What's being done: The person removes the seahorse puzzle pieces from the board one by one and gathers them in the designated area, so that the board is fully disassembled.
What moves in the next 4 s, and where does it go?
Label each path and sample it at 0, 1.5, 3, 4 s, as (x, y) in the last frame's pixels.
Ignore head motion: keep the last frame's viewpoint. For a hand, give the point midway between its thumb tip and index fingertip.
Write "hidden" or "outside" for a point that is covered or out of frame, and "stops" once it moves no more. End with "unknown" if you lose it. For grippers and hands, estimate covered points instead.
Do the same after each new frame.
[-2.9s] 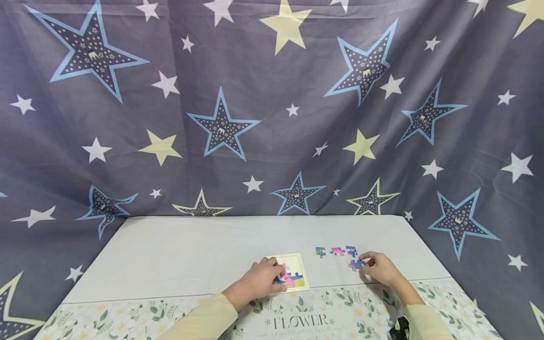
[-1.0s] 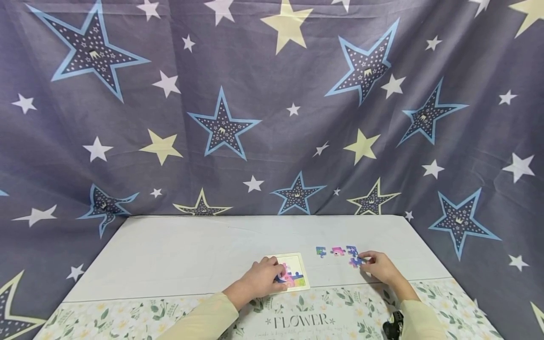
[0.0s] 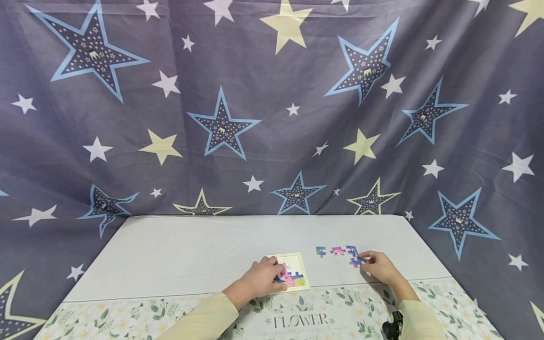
left hand: (281, 280) (280, 280) (278, 277) (268, 279)
right hand: (354, 261) (353, 261) (337, 256) (309, 263)

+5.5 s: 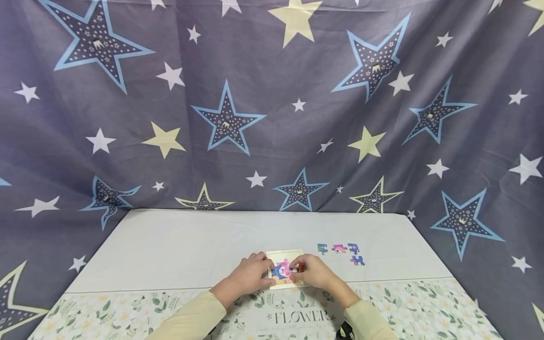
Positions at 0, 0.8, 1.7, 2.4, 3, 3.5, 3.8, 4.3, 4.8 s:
pink puzzle piece: (286, 267) (287, 267) (287, 267) (287, 267) (287, 265) (290, 263) (294, 262) (303, 262) (311, 261)
right hand: (285, 270) (285, 272) (285, 272) (286, 269) (286, 267) (290, 265) (294, 264) (303, 263) (311, 264)

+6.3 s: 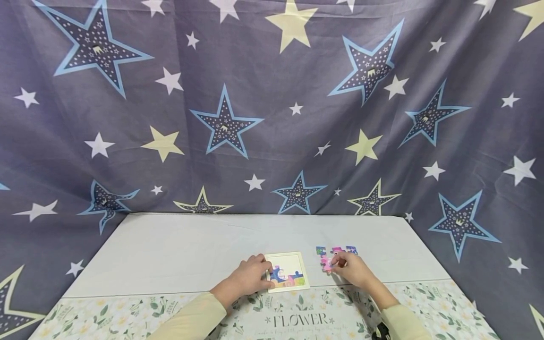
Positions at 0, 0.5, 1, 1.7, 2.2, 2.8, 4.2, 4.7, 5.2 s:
pink puzzle piece: (327, 263) (331, 264) (335, 265) (339, 265) (342, 265) (341, 264) hidden hidden (342, 264)
right hand: (326, 266) (330, 266) (334, 267) (338, 266) (341, 267) (341, 267) (321, 261) (304, 261) (287, 266)

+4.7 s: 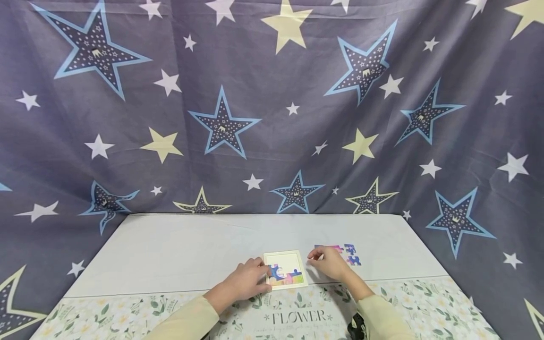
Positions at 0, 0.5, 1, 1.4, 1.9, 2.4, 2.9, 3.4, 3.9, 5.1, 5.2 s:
blue and white puzzle piece: (275, 272) (275, 272) (275, 272) (275, 272) (274, 271) (274, 271) (274, 270) (275, 269) (277, 266) (309, 264) (310, 264)
right hand: (302, 259) (286, 264) (278, 267) (276, 268) (275, 269) (276, 269) (275, 268) (276, 267) (280, 264) (311, 263) (312, 263)

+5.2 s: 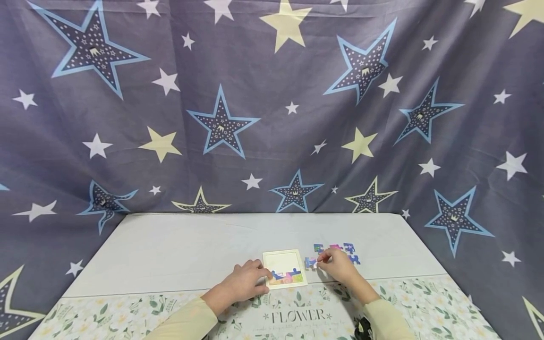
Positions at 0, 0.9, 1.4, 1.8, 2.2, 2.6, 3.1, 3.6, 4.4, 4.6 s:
blue and white puzzle piece: (310, 263) (320, 264) (320, 264) (321, 263) (321, 264) (322, 263) (322, 264) (322, 264) (319, 264) hidden
right hand: (312, 262) (322, 263) (322, 263) (323, 262) (323, 262) (323, 262) (323, 263) (323, 263) (315, 263) (310, 264)

